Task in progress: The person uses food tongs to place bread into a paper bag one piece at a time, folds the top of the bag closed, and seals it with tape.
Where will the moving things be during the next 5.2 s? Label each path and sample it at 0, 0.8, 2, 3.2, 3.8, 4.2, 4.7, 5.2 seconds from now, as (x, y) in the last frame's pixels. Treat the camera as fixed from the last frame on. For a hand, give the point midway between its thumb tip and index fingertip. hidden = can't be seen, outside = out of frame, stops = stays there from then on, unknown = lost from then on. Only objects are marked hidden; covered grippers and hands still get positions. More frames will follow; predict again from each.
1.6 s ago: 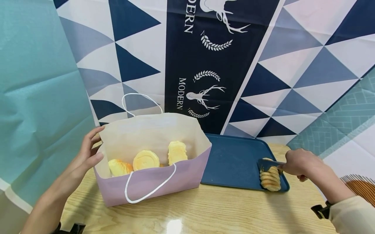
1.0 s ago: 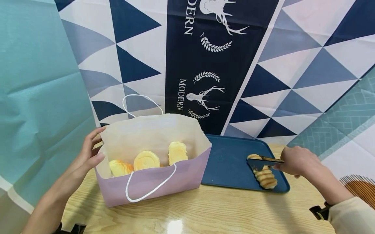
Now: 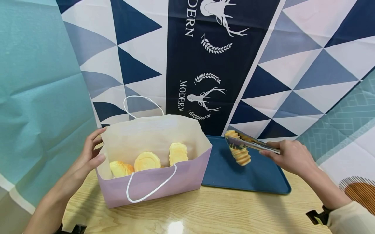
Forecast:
ridged spiral bread roll: (237, 148) (228, 132) (214, 112) (181, 121) (164, 154) stops
metal food tongs: (255, 144) (250, 132) (240, 117) (211, 124) (210, 127) (221, 124) (245, 118) (262, 118)
right hand: (270, 148) (266, 139) (260, 127) (229, 132) (227, 134) (239, 132) (262, 127) (278, 128)

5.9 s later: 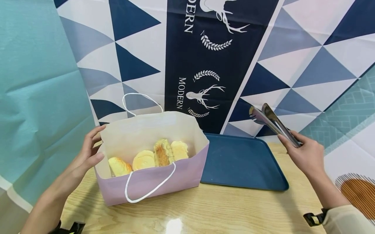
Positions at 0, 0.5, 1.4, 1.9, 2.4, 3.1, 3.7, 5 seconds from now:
metal food tongs: (274, 125) (286, 136) (294, 154) (292, 158) (293, 163) (293, 168) stops
left hand: (109, 140) (109, 140) (111, 140) (110, 140) (110, 140) (103, 139) (117, 170) unknown
right hand: (292, 135) (302, 146) (309, 164) (307, 165) (304, 174) (305, 172) (233, 160) unknown

